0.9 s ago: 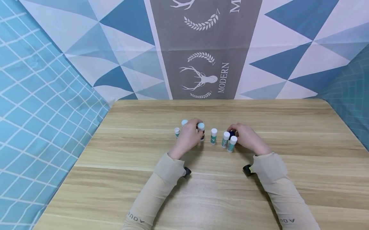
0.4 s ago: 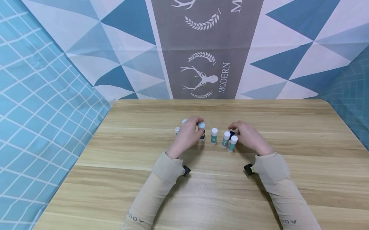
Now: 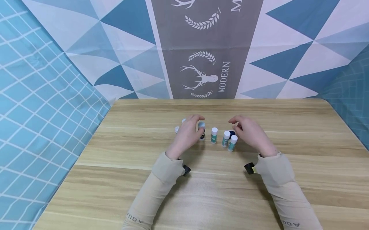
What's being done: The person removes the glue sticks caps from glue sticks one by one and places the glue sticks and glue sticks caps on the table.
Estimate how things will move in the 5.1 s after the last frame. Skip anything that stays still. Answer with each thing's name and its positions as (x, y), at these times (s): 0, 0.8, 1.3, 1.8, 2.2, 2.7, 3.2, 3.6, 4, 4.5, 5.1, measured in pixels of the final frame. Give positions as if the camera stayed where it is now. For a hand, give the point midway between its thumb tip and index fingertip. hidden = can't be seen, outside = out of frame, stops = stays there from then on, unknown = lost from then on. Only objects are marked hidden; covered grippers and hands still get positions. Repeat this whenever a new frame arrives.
teal glue stick: (214, 137) (214, 137) (213, 140) (211, 133) (209, 129) (207, 124) (208, 124) (208, 124) (208, 123) (208, 122) (204, 120)
white glue stick cap: (214, 130) (214, 130) (216, 132) (217, 127) (219, 124) (218, 123) (219, 122) (219, 122) (219, 122) (222, 120) (224, 119)
left hand: (201, 123) (206, 129) (207, 133) (211, 133) (210, 129) (208, 124) (209, 124) (209, 124) (209, 123) (208, 123) (204, 120)
right hand: (229, 125) (211, 131) (211, 134) (213, 128) (215, 124) (213, 122) (214, 122) (214, 122) (215, 122) (218, 120) (220, 120)

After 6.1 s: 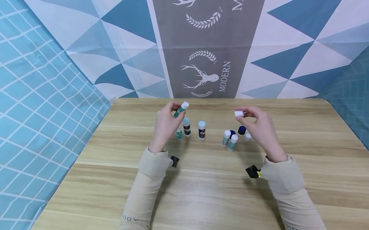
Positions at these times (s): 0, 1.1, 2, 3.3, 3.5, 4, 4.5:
teal glue stick: (180, 110) (174, 123) (172, 130) stops
white glue stick cap: (239, 114) (258, 122) (254, 132) (252, 134) hidden hidden hidden
left hand: (180, 108) (171, 121) (167, 128) (170, 120) (175, 120) (198, 129) (214, 142)
right hand: (234, 112) (255, 122) (251, 132) (250, 126) (243, 122) (222, 131) (221, 134)

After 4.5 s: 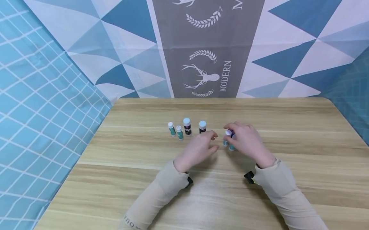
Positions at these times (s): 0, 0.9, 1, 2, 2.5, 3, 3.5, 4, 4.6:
teal glue stick: (226, 141) (224, 139) (223, 138) (212, 131) (212, 132) (211, 131) (211, 131) (209, 130) (208, 129)
left hand: (215, 142) (224, 140) (223, 139) (211, 132) (211, 133) (210, 132) (210, 132) (208, 132) (205, 129)
right hand: (222, 133) (224, 133) (225, 132) (220, 129) (220, 130) (220, 131) (221, 131) (222, 130) (226, 127)

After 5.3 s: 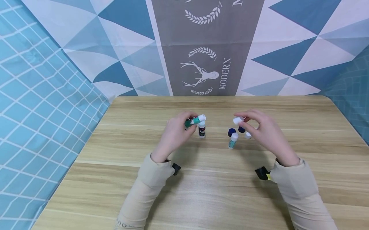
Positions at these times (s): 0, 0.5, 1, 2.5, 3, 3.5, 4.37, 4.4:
teal glue stick: (195, 121) (177, 117) (171, 119) (166, 136) stops
white glue stick cap: (238, 120) (242, 120) (246, 121) (255, 138) (255, 138) (258, 135) stops
left hand: (193, 121) (175, 118) (168, 121) (161, 134) stops
right hand: (235, 120) (239, 120) (243, 121) (254, 141) (255, 141) (257, 138) stops

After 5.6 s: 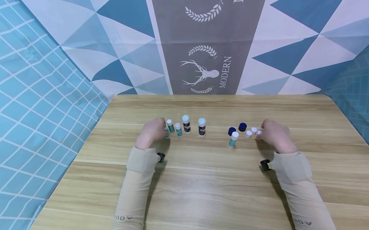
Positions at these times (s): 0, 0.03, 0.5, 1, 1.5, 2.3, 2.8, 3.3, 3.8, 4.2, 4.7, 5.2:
teal glue stick: (232, 142) (232, 142) (232, 142) (232, 142) (232, 142) (232, 142) (232, 142) (231, 143) (222, 136) (218, 136) stops
white glue stick cap: (235, 135) (235, 135) (235, 135) (235, 135) (235, 135) (235, 135) (235, 135) (235, 135) (231, 134) (228, 135) stops
left hand: (162, 130) (162, 130) (161, 126) (167, 120) (184, 123) (207, 136) (223, 140) (230, 142) (222, 138) (217, 138) stops
right hand: (258, 134) (258, 133) (256, 125) (250, 123) (240, 128) (234, 131) (233, 134) (232, 136) (231, 136) (227, 137) stops

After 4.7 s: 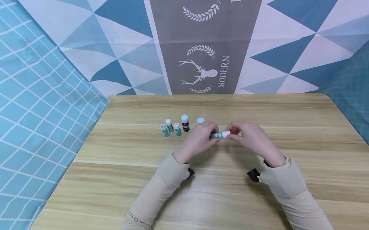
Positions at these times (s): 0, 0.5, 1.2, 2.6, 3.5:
teal glue stick: (216, 135) (216, 135) (216, 135) (180, 125) (175, 137)
white glue stick cap: (226, 134) (226, 134) (226, 134) (255, 126) (255, 134)
left hand: (216, 137) (215, 137) (214, 138) (178, 126) (167, 135)
right hand: (225, 136) (225, 136) (225, 136) (254, 126) (253, 136)

